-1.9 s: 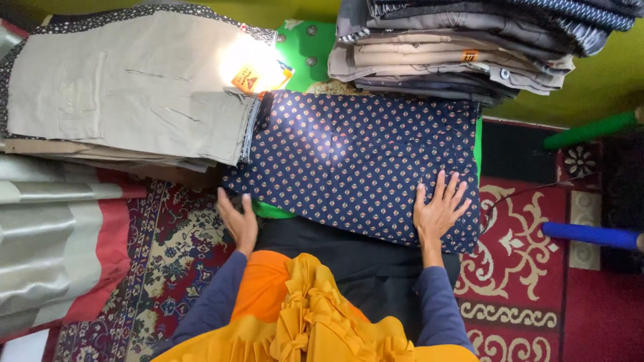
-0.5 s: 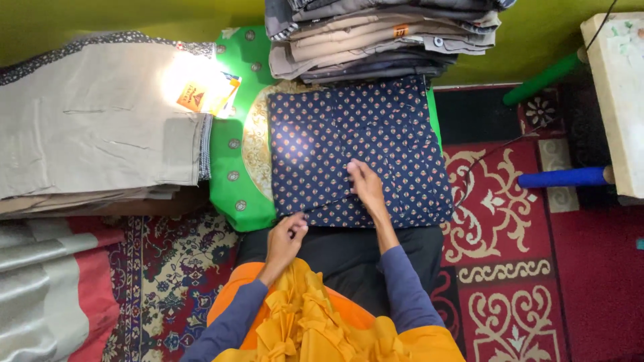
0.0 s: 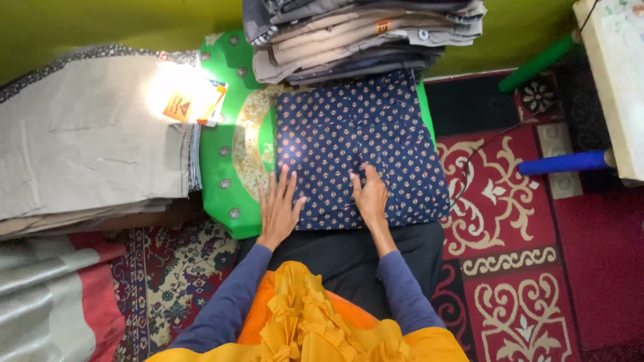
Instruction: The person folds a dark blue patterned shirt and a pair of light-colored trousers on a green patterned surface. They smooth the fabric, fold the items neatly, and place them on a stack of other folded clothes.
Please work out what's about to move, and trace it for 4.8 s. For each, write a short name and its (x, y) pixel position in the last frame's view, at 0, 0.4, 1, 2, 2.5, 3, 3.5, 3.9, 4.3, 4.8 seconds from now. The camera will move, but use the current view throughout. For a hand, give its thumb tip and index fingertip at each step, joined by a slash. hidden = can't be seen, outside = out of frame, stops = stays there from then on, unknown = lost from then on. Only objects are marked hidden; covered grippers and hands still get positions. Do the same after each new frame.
dark blue patterned garment: (357, 153) (355, 149) (354, 149) (355, 152) (350, 147) (348, 147) (363, 147) (365, 147) (328, 165) (358, 155)
left hand: (303, 198)/(295, 174) (304, 129)/(293, 107) (273, 99)/(272, 92) (304, 120)/(277, 99) (301, 179)/(282, 158) (294, 178)/(280, 158) (301, 144)/(286, 128) (303, 128)/(284, 99) (263, 156)/(243, 137) (345, 161)/(329, 133)
right hand: (353, 176)/(362, 165) (349, 175)/(358, 166) (348, 175)/(354, 165) (344, 187)/(351, 172) (342, 127)/(340, 124) (342, 186)/(347, 166) (320, 232)/(341, 181) (373, 220)/(368, 183) (324, 247)/(313, 207) (352, 208)/(364, 220)

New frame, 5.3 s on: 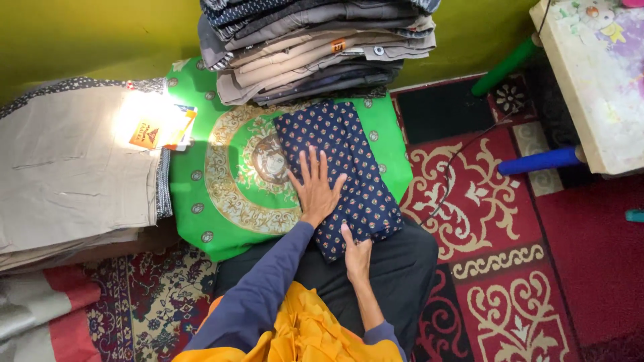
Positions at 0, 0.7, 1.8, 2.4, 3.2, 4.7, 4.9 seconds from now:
dark blue patterned garment: (338, 176) (337, 178) (336, 175) (307, 179) stops
left hand: (345, 176)/(322, 152) (316, 167)/(293, 144) (297, 174)/(295, 175) (202, 164)/(245, 167) (301, 189)/(288, 163) (314, 171)/(295, 144) (316, 173)/(298, 146)
right hand: (341, 226)/(352, 221) (350, 186)/(380, 160) (341, 175)/(347, 163) (324, 230)/(307, 210) (343, 183)/(352, 159) (361, 129)/(371, 133) (372, 126)/(375, 126)

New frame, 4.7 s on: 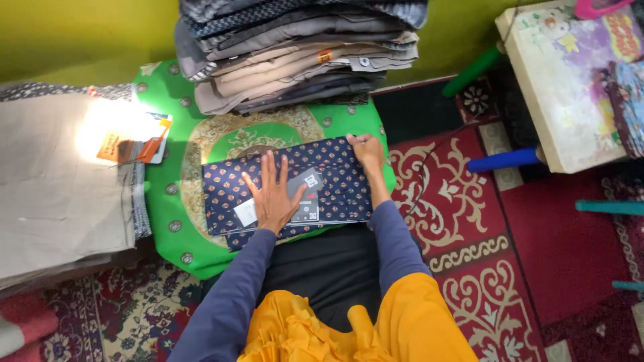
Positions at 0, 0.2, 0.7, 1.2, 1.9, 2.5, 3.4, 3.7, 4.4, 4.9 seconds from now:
left hand: (306, 184)/(285, 157) (307, 186)/(287, 159) (297, 182)/(283, 157) (273, 176)/(262, 162) (275, 204)/(254, 175) (278, 206)/(257, 176) (263, 245)/(259, 237) (238, 233)/(224, 232) (245, 205)/(246, 211) (239, 203)/(235, 207)
right hand: (345, 138)/(355, 140) (357, 134)/(360, 134) (300, 171)/(313, 148) (303, 171)/(316, 147) (327, 150)/(337, 132) (355, 136)/(362, 131) (351, 198)/(371, 182) (353, 196)/(376, 175) (324, 238)/(313, 238) (362, 195)/(355, 194)

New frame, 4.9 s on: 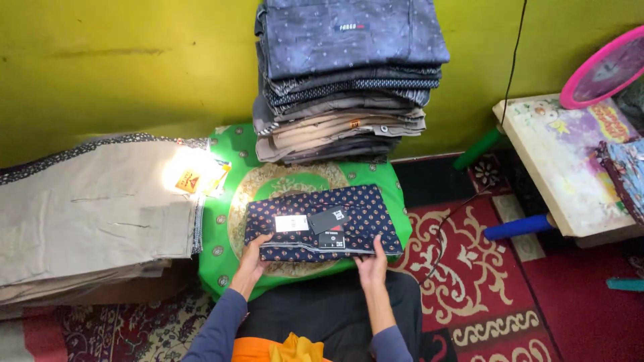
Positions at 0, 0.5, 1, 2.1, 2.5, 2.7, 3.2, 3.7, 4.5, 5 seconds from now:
dark blue patterned garment: (322, 223) (348, 197) (361, 25) (362, 34) (361, 39) (360, 42) (358, 48) (362, 43) (358, 40) (366, 36)
left hand: (272, 232)/(266, 238) (274, 213)/(277, 201) (289, 43)/(279, 47) (359, 18)/(342, 8) (348, 22)/(337, 6) (340, 18)/(322, 7) (343, 24)/(323, 9) (342, 29)/(320, 15) (340, 43)/(327, 26) (348, 65)/(343, 34)
right hand: (379, 233)/(372, 235) (411, 217)/(422, 203) (427, 40)/(427, 46) (361, 12)/(366, 8) (359, 17)/(366, 8) (358, 18)/(366, 10) (386, 16)/(400, 24) (357, 12)/(370, 6) (380, 29)/(392, 18) (361, 107)/(375, 48)

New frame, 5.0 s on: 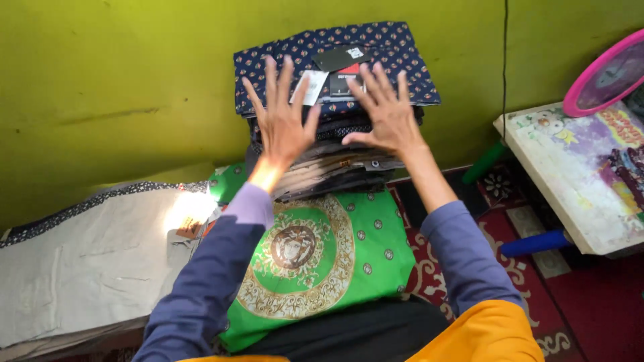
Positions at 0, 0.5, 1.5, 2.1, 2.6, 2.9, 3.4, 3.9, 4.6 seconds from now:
left hand: (319, 102)/(308, 70) (314, 143)/(335, 100) (291, 149)/(298, 98) (317, 73)/(311, 54) (300, 68)/(292, 59) (269, 56)/(272, 49) (234, 256)/(222, 246) (193, 307)/(186, 278) (156, 278)/(160, 271)
right hand: (339, 143)/(348, 79) (360, 131)/(346, 91) (389, 119)/(360, 77) (345, 63)/(343, 45) (351, 66)/(354, 38) (349, 62)/(353, 53) (319, 115)/(328, 94) (215, 279)/(221, 262) (197, 276)/(201, 277)

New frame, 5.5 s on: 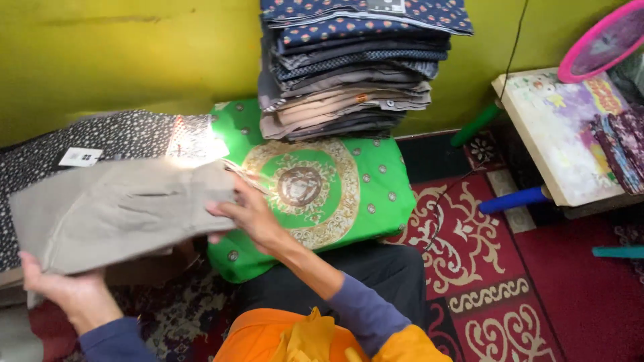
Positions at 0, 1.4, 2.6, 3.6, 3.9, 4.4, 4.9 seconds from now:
light grey trousers: (126, 211) (314, 199) (323, 204) (318, 201) (316, 201) (314, 200) (318, 193)
left hand: (25, 257)/(35, 225) (238, 228)/(212, 234) (258, 179)/(252, 163) (268, 182)/(256, 165) (309, 220)/(300, 199) (298, 227)/(300, 205) (308, 254)/(310, 245)
right hand: (214, 209)/(208, 177) (367, 202)/(372, 184) (381, 192)/(387, 183) (378, 190)/(383, 183) (377, 190)/(382, 181) (372, 212)/(398, 185) (337, 175)/(339, 174)

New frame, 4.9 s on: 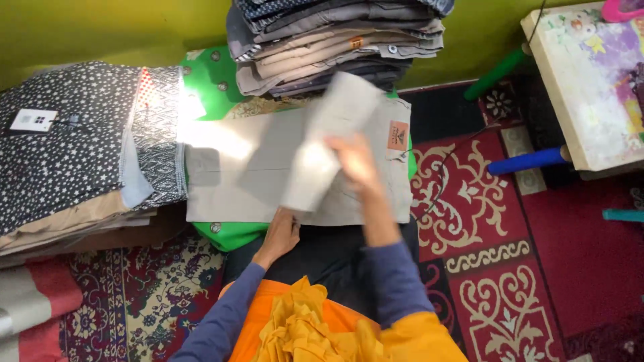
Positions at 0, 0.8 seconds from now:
left hand: (296, 226)/(299, 216) (289, 205)/(289, 209)
right hand: (324, 142)/(327, 140) (371, 217)/(361, 190)

